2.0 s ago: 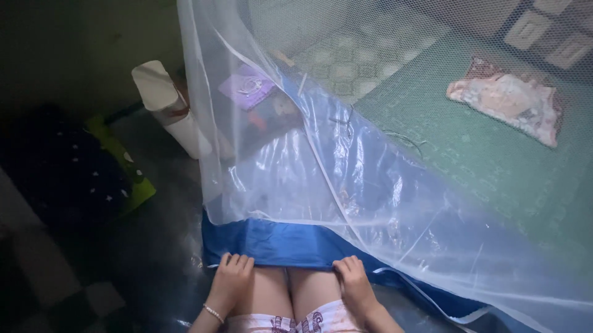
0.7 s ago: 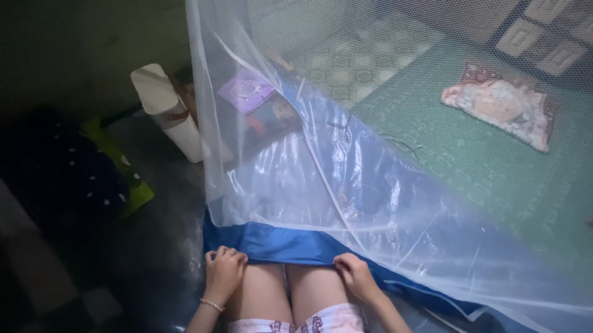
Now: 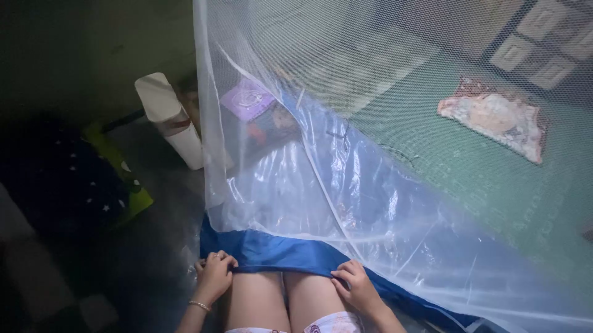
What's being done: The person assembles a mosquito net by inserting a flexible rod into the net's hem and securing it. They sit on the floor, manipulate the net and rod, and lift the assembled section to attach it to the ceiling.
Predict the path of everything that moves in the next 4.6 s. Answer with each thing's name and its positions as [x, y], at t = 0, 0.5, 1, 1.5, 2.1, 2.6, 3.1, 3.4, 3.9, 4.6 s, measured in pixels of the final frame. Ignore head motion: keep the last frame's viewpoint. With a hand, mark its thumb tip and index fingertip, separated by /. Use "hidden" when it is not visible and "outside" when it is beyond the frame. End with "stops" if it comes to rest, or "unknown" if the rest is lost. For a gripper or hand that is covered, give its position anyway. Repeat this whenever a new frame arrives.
white mosquito net with blue hem: [289, 253] [289, 255] [288, 253] [298, 242] [319, 224] [316, 229] [319, 233] [325, 237] stops
left hand: [231, 270]/[236, 265] [232, 268]/[231, 268] [234, 267]/[209, 262] [244, 232]/[240, 237] [264, 207]/[261, 205] [256, 204]/[256, 204] [261, 204]/[257, 206] [284, 220]/[284, 215] [286, 219]/[282, 217] [283, 228]/[285, 213]
right hand: [334, 282]/[334, 274] [338, 276]/[335, 270] [340, 274]/[340, 269] [352, 269]/[351, 263] [368, 244]/[367, 237] [371, 254]/[372, 251] [370, 267]/[371, 265] [368, 268]/[367, 259] [354, 259]/[360, 257] [355, 270]/[357, 265]

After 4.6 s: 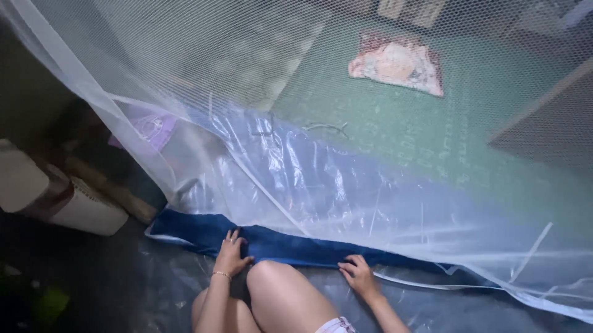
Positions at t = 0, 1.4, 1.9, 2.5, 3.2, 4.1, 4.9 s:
white mosquito net with blue hem: [296, 248] [311, 260] [304, 260] [300, 253] [304, 252] [305, 249] [310, 250]
left hand: [249, 261]/[246, 243] [260, 264]/[260, 251] [249, 267]/[253, 262] [245, 249]/[251, 244] [248, 254]/[253, 247] [248, 239]/[224, 248] [238, 239]/[240, 242]
right hand: [340, 272]/[340, 265] [350, 285]/[351, 281] [350, 286]/[350, 279] [354, 280]/[352, 274] [353, 280]/[354, 267] [356, 265]/[365, 262] [377, 269]/[383, 269]

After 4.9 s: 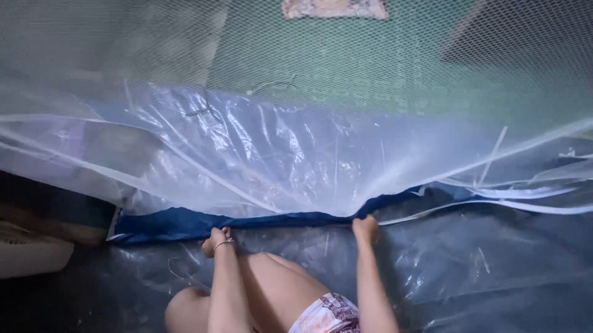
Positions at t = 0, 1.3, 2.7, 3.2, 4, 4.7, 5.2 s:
white mosquito net with blue hem: [292, 219] [289, 221] [293, 234] [293, 227] [294, 235] [299, 237] [297, 229]
left hand: [216, 230]/[219, 233] [209, 222]/[211, 219] [199, 231]/[197, 232] [201, 225]/[206, 221] [196, 238]/[193, 241] [204, 233]/[197, 237] [197, 235]/[202, 230]
right hand: [358, 219]/[364, 217] [372, 226]/[368, 226] [383, 232]/[380, 237] [382, 233]/[375, 228] [389, 238]/[387, 239] [397, 236]/[399, 237] [387, 237]/[388, 232]

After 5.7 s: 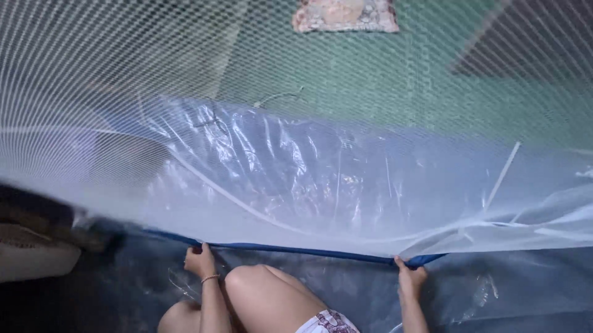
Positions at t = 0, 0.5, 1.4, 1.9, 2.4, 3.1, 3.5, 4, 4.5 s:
white mosquito net with blue hem: [302, 250] [300, 248] [303, 248] [306, 251] [307, 241] [310, 239] [309, 239] [311, 230] [311, 237]
left hand: [204, 241]/[200, 248] [199, 245]/[199, 243] [198, 250]/[197, 246] [204, 247]/[204, 249] [208, 242]/[204, 242] [216, 234]/[214, 237] [213, 235]/[209, 238] [220, 230]/[217, 226] [211, 234]/[211, 235]
right hand: [399, 257]/[406, 259] [397, 254]/[401, 252] [409, 257]/[408, 253] [412, 252]/[414, 255] [406, 249]/[410, 246] [401, 243]/[407, 242] [404, 242]/[408, 243] [406, 241]/[410, 238] [414, 242]/[410, 240]

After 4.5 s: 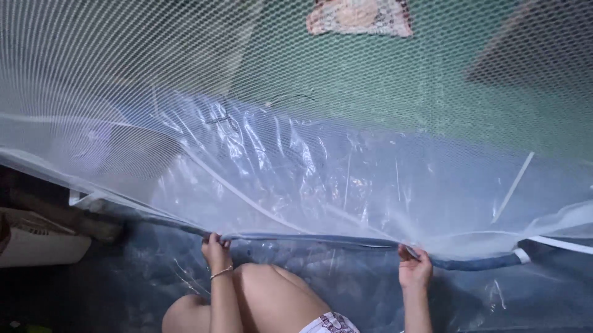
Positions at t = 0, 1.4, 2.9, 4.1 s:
white mosquito net with blue hem: [315, 239] [317, 229] [314, 232] [310, 227]
left hand: [215, 232]/[215, 234] [216, 226]/[215, 220] [208, 234]/[206, 236] [201, 227]/[201, 227]
right hand: [418, 247]/[415, 245] [412, 239]/[415, 241] [418, 243]/[425, 240] [415, 231]/[417, 231]

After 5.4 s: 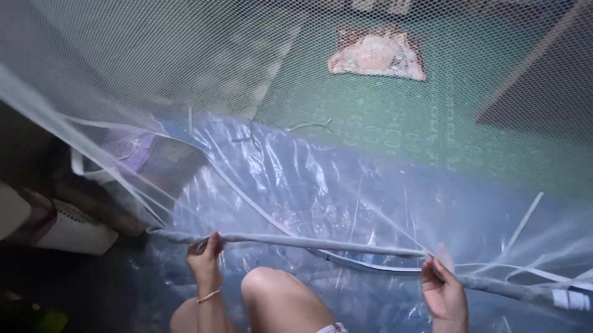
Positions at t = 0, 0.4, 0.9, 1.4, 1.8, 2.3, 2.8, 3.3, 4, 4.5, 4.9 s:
white mosquito net with blue hem: [322, 244] [318, 247] [322, 234] [323, 246] [327, 228] [327, 248] [330, 229] [325, 237] [323, 225] [311, 237] [315, 216]
left hand: [214, 234]/[211, 234] [203, 232]/[200, 237] [208, 231]/[208, 226] [204, 231]/[201, 229] [212, 227]/[209, 219] [204, 226]/[198, 227] [202, 226]/[202, 224] [194, 224]/[189, 231] [195, 221]/[193, 215] [181, 224]/[173, 224] [181, 221]/[182, 212]
right hand: [438, 262]/[436, 252] [432, 263]/[431, 255] [443, 256]/[437, 254] [439, 256]/[444, 259] [442, 258]/[447, 253] [448, 259]/[457, 274] [456, 261]/[461, 258] [447, 255]/[454, 268] [440, 261]/[447, 255] [440, 249]/[451, 255] [440, 240]/[448, 232]

